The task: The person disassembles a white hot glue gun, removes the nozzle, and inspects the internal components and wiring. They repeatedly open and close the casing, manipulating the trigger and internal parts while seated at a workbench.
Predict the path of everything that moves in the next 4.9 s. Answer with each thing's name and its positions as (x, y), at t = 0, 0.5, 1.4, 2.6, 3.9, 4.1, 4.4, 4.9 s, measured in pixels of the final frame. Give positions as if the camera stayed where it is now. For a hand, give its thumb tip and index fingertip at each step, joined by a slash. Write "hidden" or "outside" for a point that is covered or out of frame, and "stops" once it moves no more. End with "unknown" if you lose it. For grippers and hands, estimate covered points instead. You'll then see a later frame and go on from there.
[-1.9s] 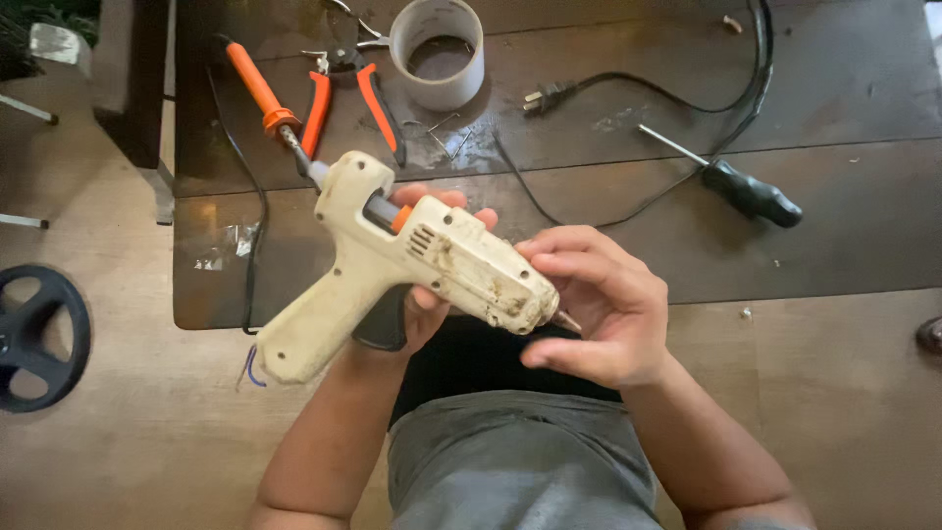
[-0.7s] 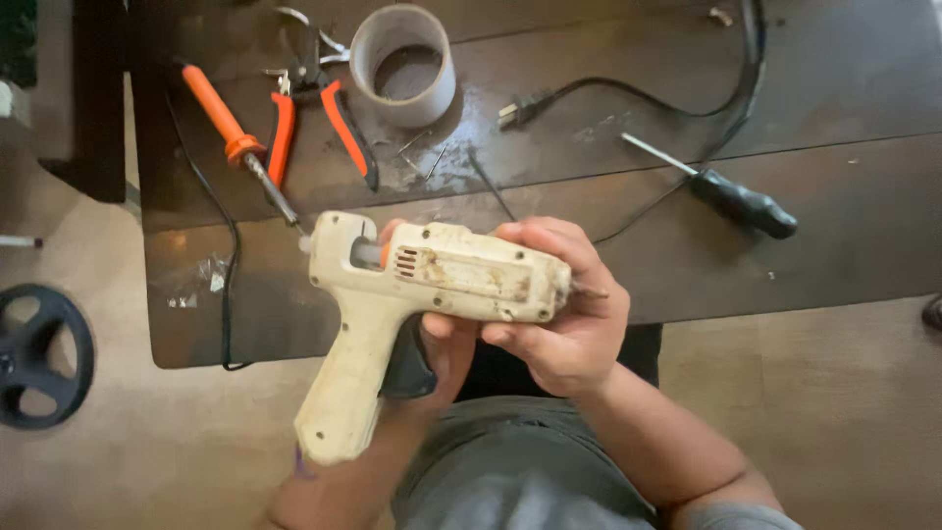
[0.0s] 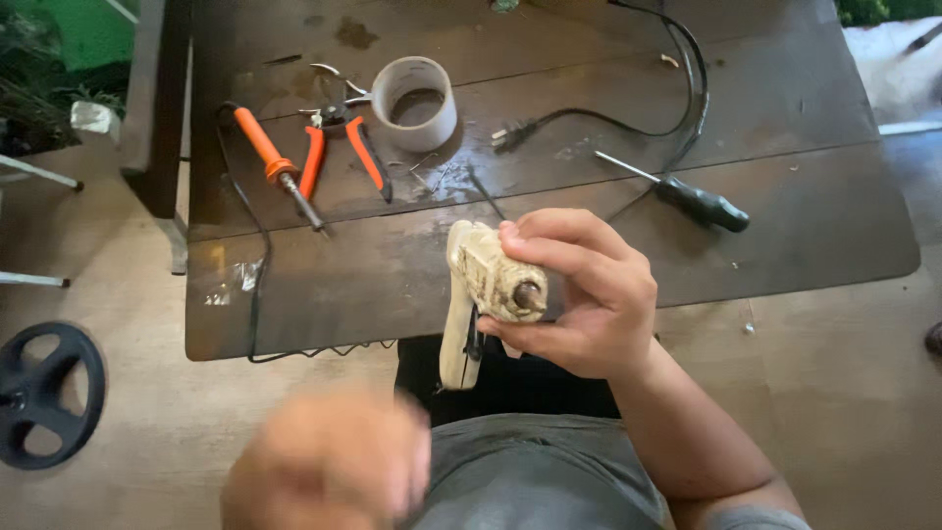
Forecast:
white hot glue gun: (483, 280) (478, 289) (475, 288) (482, 225) (483, 213) stops
left hand: (402, 483)/(417, 432) (477, 309)/(486, 220) (482, 305)/(482, 223) (494, 254)/(499, 166) (484, 245)/(508, 150) (481, 244)/(508, 153) (478, 244)/(508, 151) (472, 241)/(506, 153)
right hand: (485, 321)/(512, 240) (481, 321)/(496, 235) (482, 317)/(495, 235) (501, 248)/(512, 161) (499, 239)/(515, 145) stops

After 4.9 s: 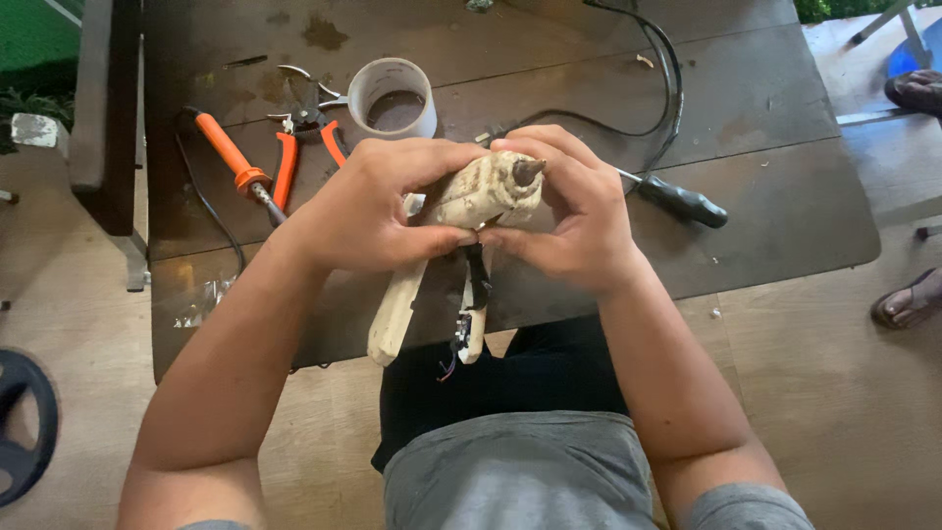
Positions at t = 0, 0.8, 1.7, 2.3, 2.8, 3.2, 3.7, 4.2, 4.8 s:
white hot glue gun: (464, 208) (487, 215) (471, 203) (468, 197) (478, 195) (472, 176) (467, 176) (452, 208) (443, 189)
orange soldering iron: (244, 172) (244, 172) (244, 172) (244, 172) (244, 172) (244, 172) (244, 172) (244, 172) (216, 188)
left hand: (455, 242)/(486, 155) (492, 239)/(497, 145) (479, 228)/(485, 145) (481, 248)/(489, 142) (480, 174)/(501, 125) (508, 200)/(491, 114) (508, 205)/(486, 118) (493, 176)/(476, 122) (371, 290)/(359, 239)
right hand: (483, 238)/(499, 144) (484, 237)/(510, 149) (491, 236)/(513, 162) (505, 229)/(517, 146) (510, 188)/(515, 128) (528, 183)/(519, 126) (522, 183)/(522, 122) (526, 211)/(525, 146) (512, 208)/(514, 144)

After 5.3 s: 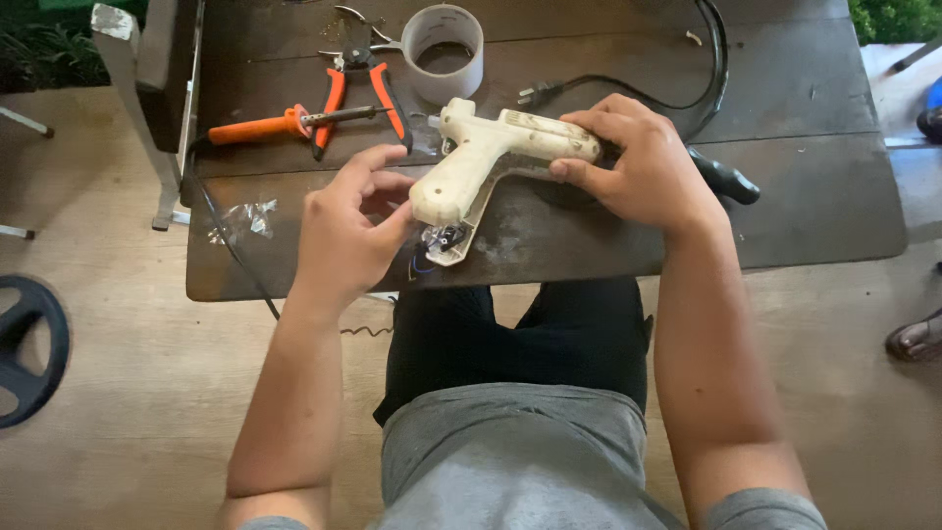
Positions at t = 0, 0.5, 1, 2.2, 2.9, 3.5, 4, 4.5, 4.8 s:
white hot glue gun: (490, 144) (482, 135) (477, 133) (480, 127) (483, 126) (488, 126) (497, 120) stops
left hand: (422, 205)/(401, 156) (448, 222)/(384, 138) (483, 226)/(454, 194) (466, 171)/(454, 145) (430, 173)/(426, 143) (452, 158)/(432, 153) (440, 171)/(462, 161) (442, 167)/(465, 170) (458, 167)/(462, 154)
right hand: (553, 170)/(565, 121) (549, 157)/(568, 119) (541, 161)/(561, 124) (545, 156)/(564, 121) (551, 153)/(566, 122) (553, 153)/(569, 120) stops

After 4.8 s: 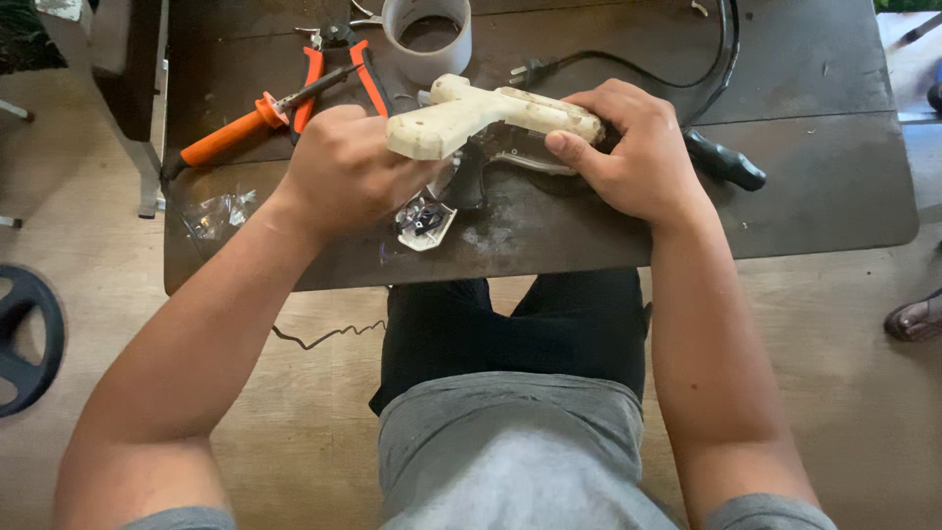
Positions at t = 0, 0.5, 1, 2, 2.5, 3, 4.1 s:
white hot glue gun: (481, 112) (481, 111) (479, 112) (480, 115) (478, 115) (471, 121) (471, 129)
left hand: (444, 160)/(447, 147) (439, 159)/(442, 150) (435, 157)/(456, 150) (432, 165)/(432, 152) (424, 166)/(432, 151) (407, 176)/(420, 163) (447, 201)/(443, 168)

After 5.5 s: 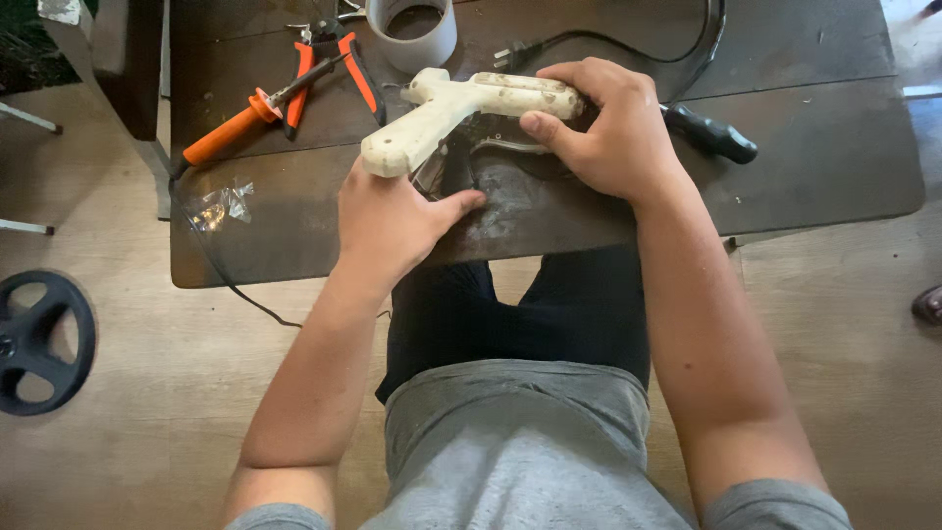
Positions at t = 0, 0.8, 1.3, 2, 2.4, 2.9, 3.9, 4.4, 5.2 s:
white hot glue gun: (456, 106) (463, 77) (461, 96) (457, 107) (457, 104) (458, 106) (458, 108) (455, 113) (463, 119)
left hand: (481, 199)/(427, 126) (434, 111)/(426, 108) (434, 127)/(424, 114) (422, 144)/(408, 133) (426, 137)/(420, 113) (427, 144)/(419, 126) (432, 162)/(417, 126) (444, 187)/(414, 136) (440, 205)/(395, 153)
right hand: (527, 121)/(542, 76) (533, 84)/(554, 62) (534, 110)/(547, 73) (524, 137)/(546, 89) (528, 132)/(548, 87) (527, 133)/(549, 88) (528, 133)/(552, 92) (530, 130)/(548, 85) (536, 100)/(551, 83)

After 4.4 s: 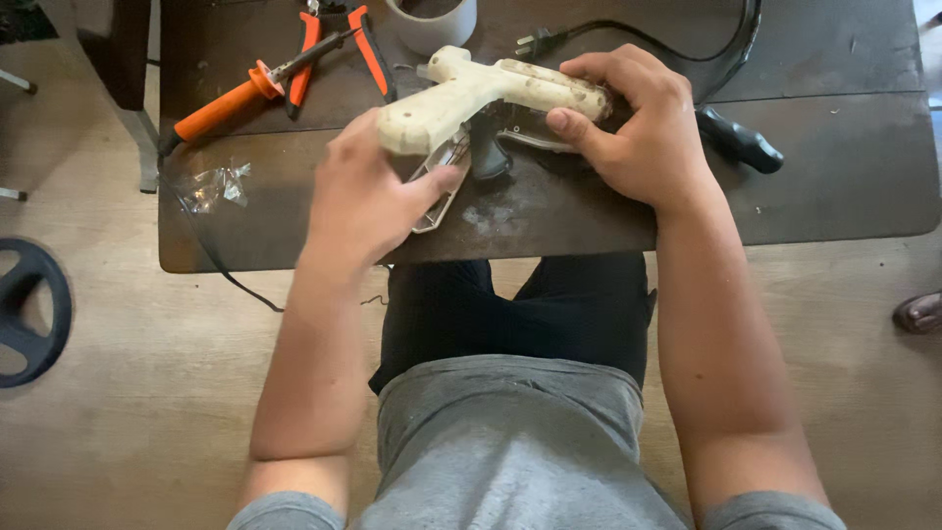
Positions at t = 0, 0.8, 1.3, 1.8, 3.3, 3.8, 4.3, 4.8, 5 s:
white hot glue gun: (474, 94) (483, 101) (479, 115) (484, 115) (478, 129) (478, 132) (482, 129) (484, 127) (489, 124)
left hand: (456, 171)/(429, 115) (455, 190)/(411, 132) (452, 252)/(420, 186) (413, 201)/(396, 155) (447, 292)/(421, 263) (411, 287)/(419, 270) (409, 285)/(420, 267) (404, 280)/(393, 219) (388, 276)/(346, 195)
right hand: (551, 118)/(572, 72) (559, 87)/(574, 70) (558, 110)/(570, 76) (553, 122)/(565, 83) (566, 96)/(576, 73) (570, 103)/(581, 74) (573, 102)/(586, 84) stops

